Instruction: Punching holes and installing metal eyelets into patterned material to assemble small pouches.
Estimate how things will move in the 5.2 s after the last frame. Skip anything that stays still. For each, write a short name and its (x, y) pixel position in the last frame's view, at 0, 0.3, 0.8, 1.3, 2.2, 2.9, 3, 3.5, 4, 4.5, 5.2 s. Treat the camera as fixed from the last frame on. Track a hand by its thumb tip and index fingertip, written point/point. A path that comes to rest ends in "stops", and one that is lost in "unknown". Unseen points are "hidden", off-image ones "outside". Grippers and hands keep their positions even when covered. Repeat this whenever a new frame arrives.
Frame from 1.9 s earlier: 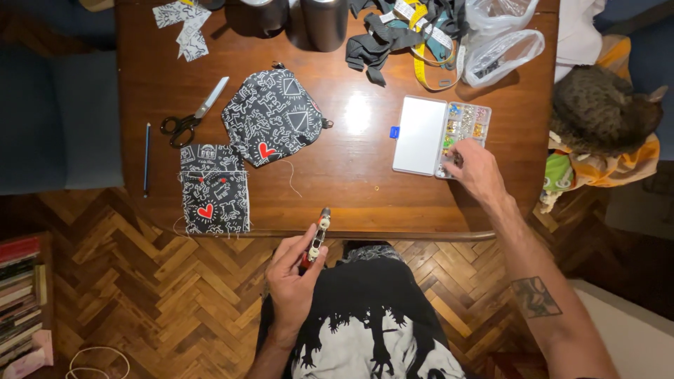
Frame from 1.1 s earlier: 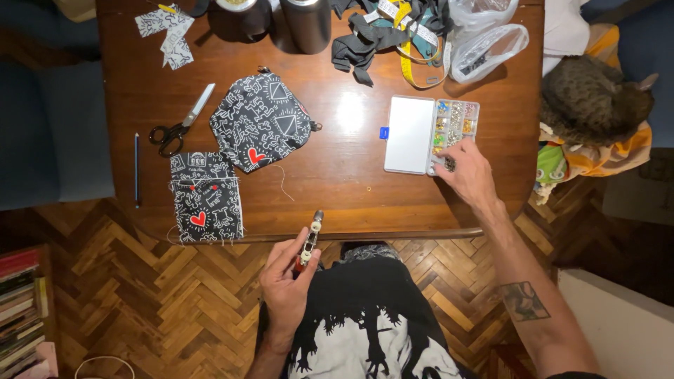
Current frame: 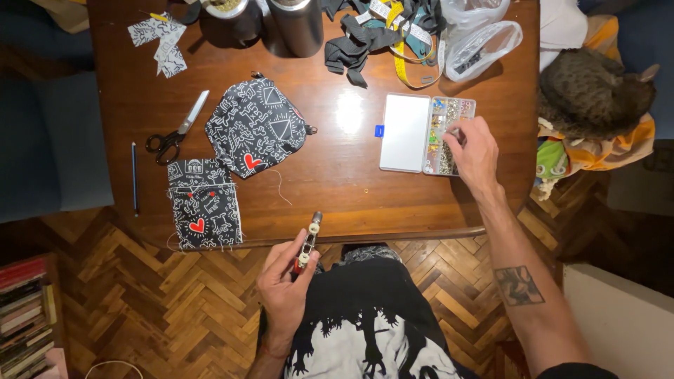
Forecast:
eyelet pliers with red and black handles: (309, 244) (308, 241) (291, 243) (259, 253) (265, 260) (239, 268) (240, 276) (254, 267) (268, 281) (262, 299) (269, 295)
left hand: (315, 254)/(303, 232) (316, 252)/(302, 228) (299, 253)/(283, 230) (268, 262)/(249, 242) (274, 271)/(256, 249) (254, 325)/(239, 260) (253, 322)/(237, 264) (276, 299)/(254, 252) (280, 320)/(274, 267) (278, 321)/(271, 263) (291, 310)/(275, 257)
right hand: (445, 135)/(449, 133) (431, 157)/(432, 158) (429, 155)/(436, 159) (432, 161)/(433, 153) (346, 210)/(345, 201) (282, 291)/(281, 279) (283, 277)/(281, 265) (280, 256)/(286, 244) (295, 277)/(296, 254) (287, 273)/(287, 252) (289, 263)/(289, 252)

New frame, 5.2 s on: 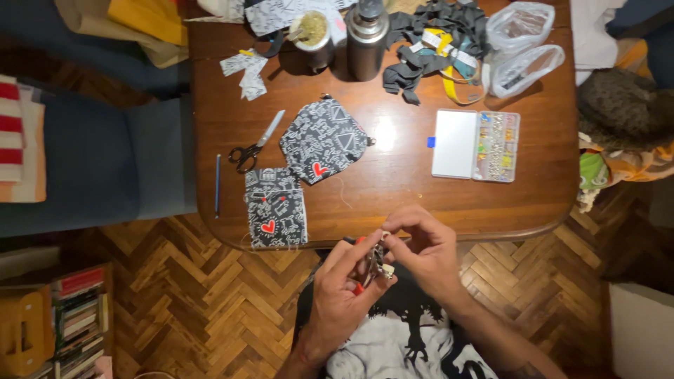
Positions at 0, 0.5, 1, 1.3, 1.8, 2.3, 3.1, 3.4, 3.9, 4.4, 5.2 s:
eyelet pliers with red and black handles: (373, 263) (402, 256) (415, 246) (421, 244) (431, 242) (427, 242) (426, 242) (441, 247) (436, 243) (440, 246) (425, 257)
small metal eyelet ring: (384, 234) (409, 229) (418, 221) (422, 220) (433, 219) (428, 218) (429, 218) (444, 221) hidden hidden hidden
left hand: (392, 276)/(378, 232) (419, 268)/(403, 226) (431, 257)/(409, 218) (436, 255)/(413, 218) (446, 253)/(425, 215) (440, 254)/(418, 215) (440, 254)/(419, 214) (457, 262)/(433, 217) (455, 262)/(453, 252) (458, 255)/(470, 250) (449, 280)/(455, 271)
right hand: (385, 239)/(386, 229) (409, 232)/(411, 222) (501, 151)/(497, 146) (492, 151)/(490, 147) (489, 149)/(489, 147) (503, 143)/(503, 141) (510, 155)/(511, 145) (524, 181)/(530, 180) (505, 274)/(507, 266) (483, 286)/(481, 285) (457, 299)/(444, 292)

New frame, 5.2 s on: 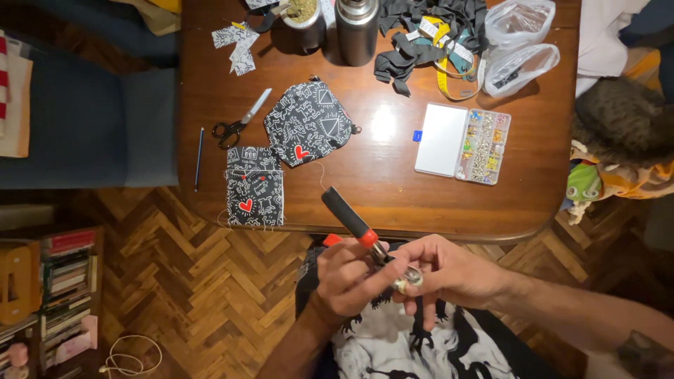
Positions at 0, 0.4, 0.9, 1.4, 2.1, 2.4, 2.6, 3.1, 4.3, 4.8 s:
eyelet pliers with red and black handles: (374, 245) (357, 230) (336, 251) (269, 257) (259, 240) (263, 216) (269, 214) (312, 217) (327, 228) (344, 228)
left hand: (396, 270)/(399, 262) (388, 259)/(359, 228) (336, 274)/(342, 241) (266, 261)/(253, 233) (249, 237)/(256, 226) (255, 219)/(251, 210) (264, 216)/(261, 213) (270, 216)/(270, 204) (299, 223)/(296, 192) (316, 192)/(306, 162)
right hand: (404, 291)/(395, 283) (412, 230)/(410, 231) (346, 261)/(331, 245) (266, 285)/(280, 280) (270, 266)/(274, 245) (266, 271)/(279, 202) (273, 272)/(280, 203) (310, 243)/(302, 208) (322, 253)/(321, 214) (335, 252)/(338, 217)

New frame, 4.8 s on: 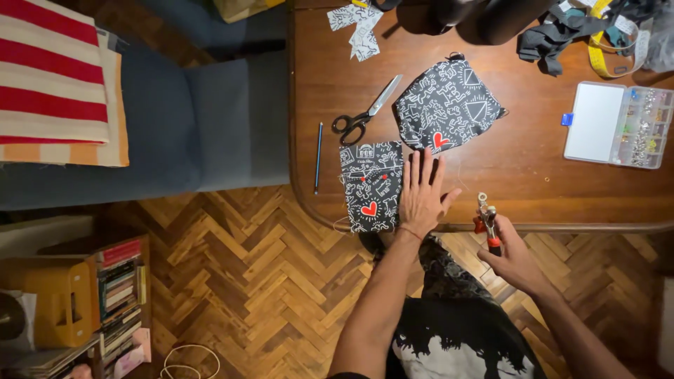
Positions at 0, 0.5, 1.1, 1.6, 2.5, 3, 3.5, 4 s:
eyelet pliers with red and black handles: (489, 225) (490, 225) (485, 225) (467, 225) (462, 218) (466, 215) (450, 205) (430, 196)
left hand: (460, 188)/(442, 155) (461, 190)/(445, 157) (400, 221)/(393, 196) (390, 217)/(388, 190) (391, 199)/(384, 187) (388, 201)/(381, 190) (392, 192)/(387, 182) (379, 181)/(380, 175)
right hand: (480, 252)/(478, 214) (482, 253)/(480, 214) (474, 249)/(474, 221) (461, 251)/(456, 222) (461, 243)/(452, 215) (464, 240)/(454, 214) (440, 231)/(432, 203) (415, 218)/(412, 191)

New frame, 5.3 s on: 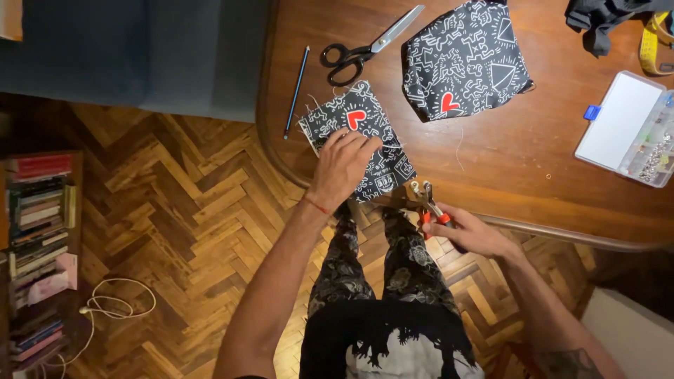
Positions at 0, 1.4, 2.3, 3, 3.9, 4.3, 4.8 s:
eyelet pliers with red and black handles: (433, 211) (412, 207) (409, 206) (409, 212) (439, 206) (405, 202) (403, 201)
rectangular black patterned fabric pouch with red heart: (358, 142) (365, 151) (366, 151) (369, 152) (371, 146) (371, 143) (370, 140)
left hand: (370, 148)/(377, 146) (381, 163)/(388, 160) (391, 183)/(393, 168) (382, 172)/(388, 163) (375, 165)/(381, 160) (378, 166)/(386, 156) (381, 166)/(390, 161)
right hand: (424, 232)/(425, 226) (400, 218)/(410, 220) (395, 220)/(406, 222) (395, 229)/(405, 220) (431, 227)/(430, 222) (391, 214)/(399, 223) (394, 219)/(397, 219)

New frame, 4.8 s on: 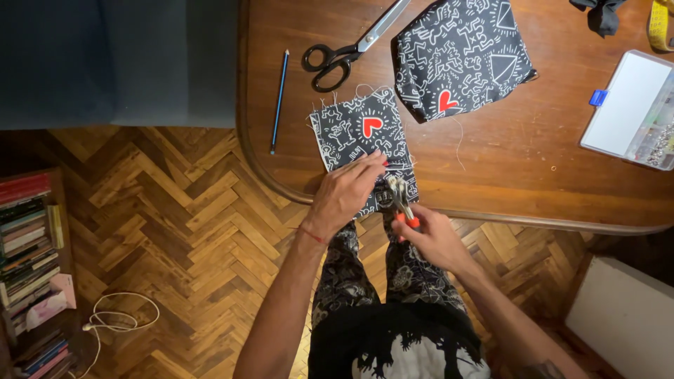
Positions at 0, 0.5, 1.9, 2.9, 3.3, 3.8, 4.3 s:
eyelet pliers with red and black handles: (403, 208) (471, 183) (486, 161) (502, 162) stops
rectangular black patterned fabric pouch with red heart: (364, 153) (364, 151) (378, 156) stops
small yellow tailor's chalk: hidden hidden hidden outside outside outside (440, 31)
left hand: (378, 175)/(387, 169) (377, 185)/(390, 167) (307, 220)/(298, 198) (386, 182)/(365, 154) (370, 169)/(369, 153) (334, 174)/(338, 166) (375, 180)/(383, 169)
right hand: (394, 227)/(397, 225) (457, 197)/(483, 165) (467, 179)/(505, 130) (606, 143)/(620, 86) (512, 121)/(528, 116) outside (427, 29)/(444, 37)

